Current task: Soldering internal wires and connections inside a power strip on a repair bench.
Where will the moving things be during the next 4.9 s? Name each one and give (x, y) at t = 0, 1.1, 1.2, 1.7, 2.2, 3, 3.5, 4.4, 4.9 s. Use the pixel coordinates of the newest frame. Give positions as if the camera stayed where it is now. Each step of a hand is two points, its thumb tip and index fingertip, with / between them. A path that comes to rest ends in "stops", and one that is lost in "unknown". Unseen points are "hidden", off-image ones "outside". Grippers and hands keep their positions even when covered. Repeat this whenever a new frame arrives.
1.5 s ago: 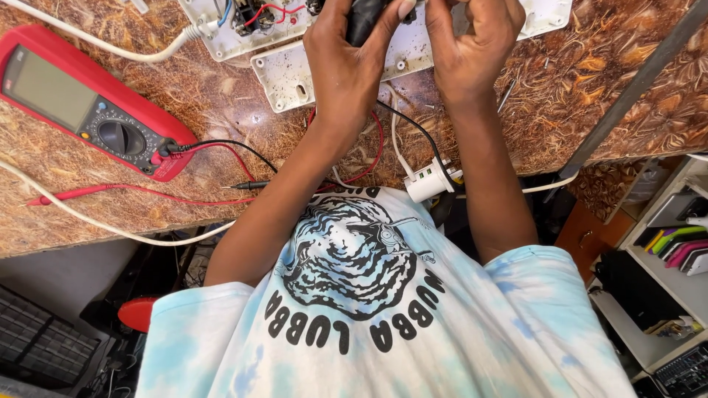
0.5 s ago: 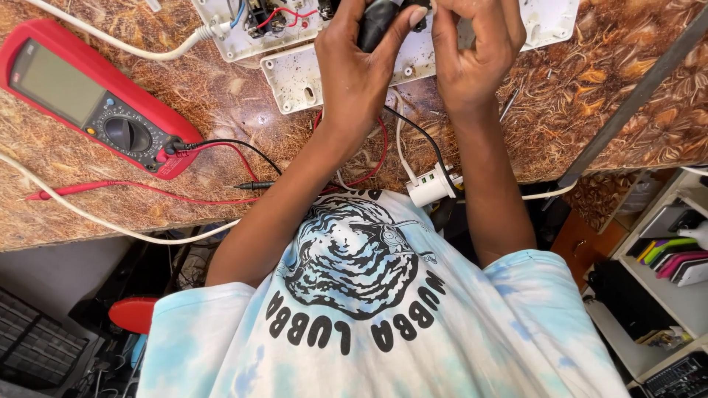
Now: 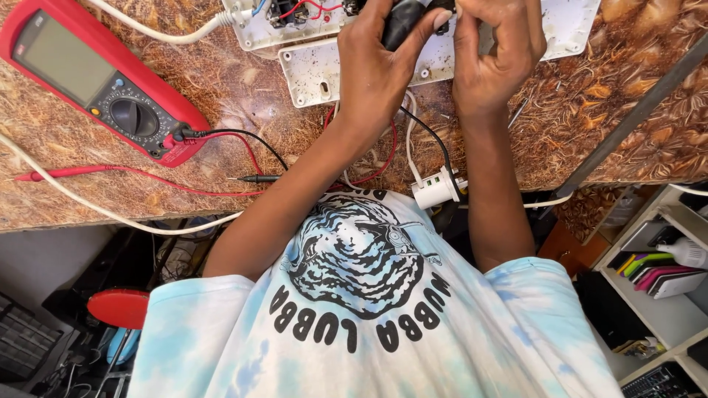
soldering iron with black handle: (405, 18) (411, 19) (414, 21) (540, 78) (629, 146) (680, 95) (643, 81) (615, 64) (605, 59)
left hand: (444, 15)/(418, 18) (444, 29)/(424, 9) (442, 35)/(426, 1) (496, 143)/(516, 88) outside outside outside (431, 16)/outside (438, 9)/outside
right hand: outside/(464, 2) outside (644, 1)/outside (497, 100)/(518, 87) (622, 182)/(648, 146) (665, 114)/outside (654, 46)/(691, 76) (626, 11)/(637, 54) (607, 8)/(625, 47)

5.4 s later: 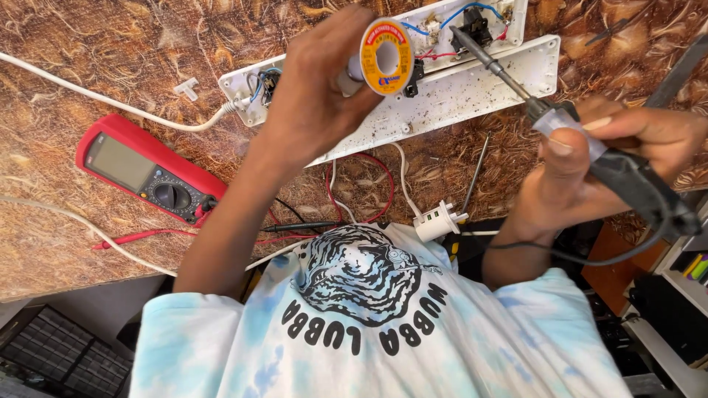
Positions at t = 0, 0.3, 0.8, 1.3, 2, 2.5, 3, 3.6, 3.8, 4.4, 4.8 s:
soldering iron with black handle: (569, 135) (580, 118) (546, 107) (523, 109) (511, 108) (513, 109) (505, 117) (504, 119) (504, 119) (504, 120) (509, 128)
solder wire spool with yellow label: (383, 57) (390, 46) (407, 56) (411, 57) (412, 57) (414, 58) (414, 57) (417, 58) (418, 58) (409, 52) (411, 53)
left hand: (398, 69)/(391, 48) (370, 66)/(386, 37) (379, 75)/(398, 42) (384, 77)/(402, 45) (385, 71)/(405, 46) (372, 55)/(405, 50) (373, 54)/(407, 46) (378, 56)/(407, 51) (381, 58)/(409, 49) (390, 72)/(402, 38) (390, 73)/(403, 40)
right hand: (560, 130)/(611, 126) (542, 116)/(568, 112) (519, 113)/(537, 108) (497, 115)/(508, 111) (492, 111)/(503, 109) (494, 102)/(507, 99) (481, 103)/(502, 102) (480, 103)/(502, 105) (480, 105)/(502, 105) (480, 106)/(503, 106) (487, 113)/(513, 115)

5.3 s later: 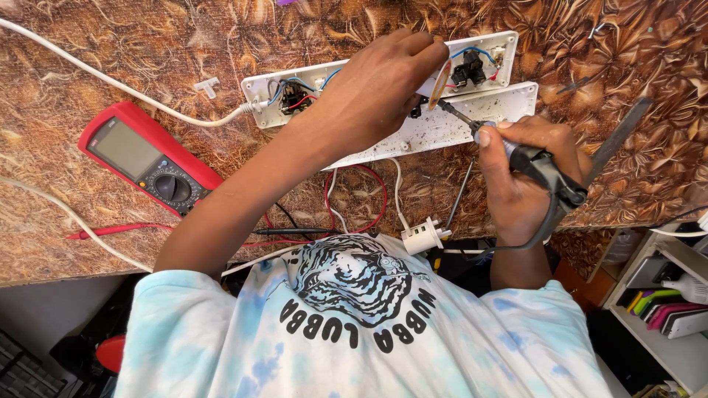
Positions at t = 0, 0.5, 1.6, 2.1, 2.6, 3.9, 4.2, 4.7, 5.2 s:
left hand: (405, 95)/(425, 77) (396, 92)/(423, 77) (404, 96)/(424, 73) (406, 97)/(425, 72) (401, 94)/(422, 76) (403, 90)/(428, 54) (403, 89)/(424, 61) (404, 90)/(424, 62) (403, 91)/(420, 67)

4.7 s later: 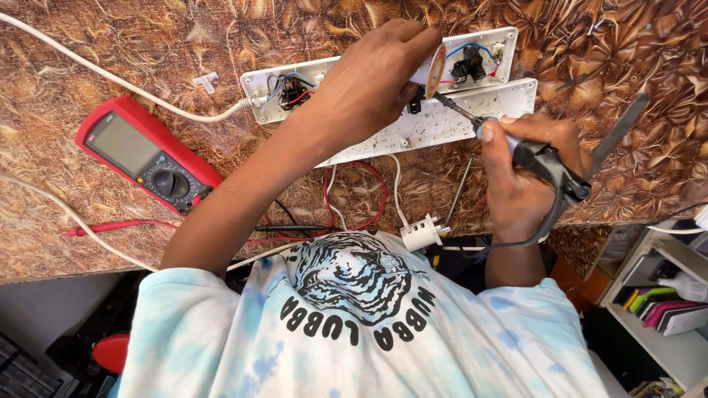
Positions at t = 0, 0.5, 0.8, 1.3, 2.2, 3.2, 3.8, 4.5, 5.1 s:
soldering iron with black handle: (508, 140) (510, 143) (511, 143) (510, 142) (508, 140) (505, 142) (498, 143) stops
left hand: (403, 86)/(424, 57) (402, 86)/(419, 62) (400, 86)/(418, 62) (403, 87)/(421, 69) (403, 88)/(421, 71) (401, 84)/(417, 57) (396, 83)/(409, 62) (397, 85)/(410, 64) (401, 85)/(413, 56)
right hand: (491, 122)/(509, 130) (493, 125)/(511, 131) (494, 125)/(512, 132) (493, 122)/(511, 131) (491, 122)/(509, 129) (491, 124)/(509, 134) (482, 126)/(501, 132) (475, 129)/(494, 135) (480, 126)/(498, 135)

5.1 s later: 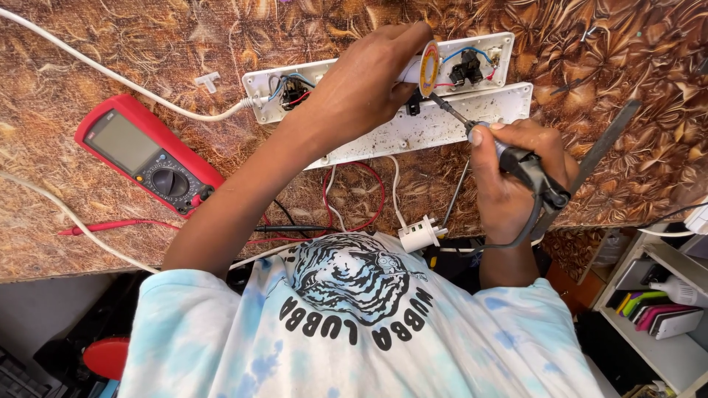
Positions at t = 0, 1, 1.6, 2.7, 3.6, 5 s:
solder wire spool with yellow label: (425, 69) (422, 59) (429, 64) (430, 72) (432, 72) (403, 34)
left hand: (402, 87)/(414, 59) (396, 80)/(429, 38) (406, 83)/(441, 43) (400, 89)/(437, 49) (402, 89)/(437, 49) (393, 58)/(401, 23)

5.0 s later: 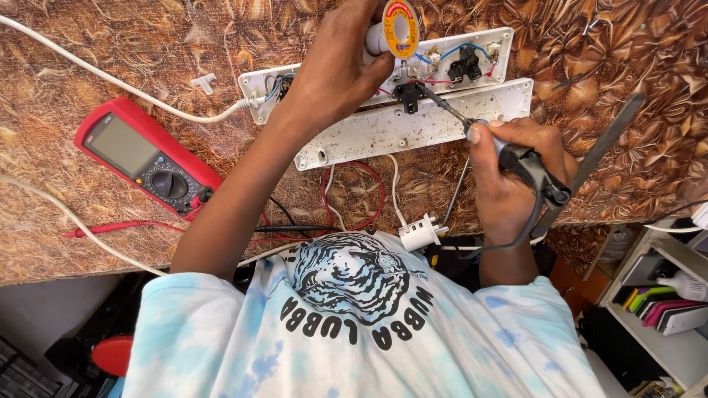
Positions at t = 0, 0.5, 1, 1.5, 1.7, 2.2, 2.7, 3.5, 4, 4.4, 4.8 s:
soldering iron with black handle: (494, 142) (496, 143) (513, 150) (560, 170) (581, 182) (566, 173) (480, 186) (533, 153) (534, 146) (554, 139) (537, 130)
solder wire spool with yellow label: (397, 30) (397, 31) (402, 35) (392, 41) (359, 34) (365, 65) (398, 195) (409, 178) (356, 118) (361, 115) (380, 121)
left hand: (387, 55)/(395, 19) (388, 55)/(395, 20) (394, 61)/(403, 17) (400, 67)/(410, 17) (390, 59)/(373, 11) (376, 98)/(385, 37) (434, 213)/(403, 176) (429, 206)/(437, 180) (393, 109)/(382, 109) (391, 96)/(377, 103) (402, 100)/(388, 107)
right hand: (479, 125)/(498, 132) (479, 127)/(498, 135) (497, 132)/(517, 139) (559, 160)/(575, 160) (583, 175)/(602, 178) (564, 166)/(584, 165) (434, 212)/(460, 193) (483, 183)/(526, 175) (501, 177)/(530, 160) (571, 158)/(581, 138) (566, 131)/(567, 134)

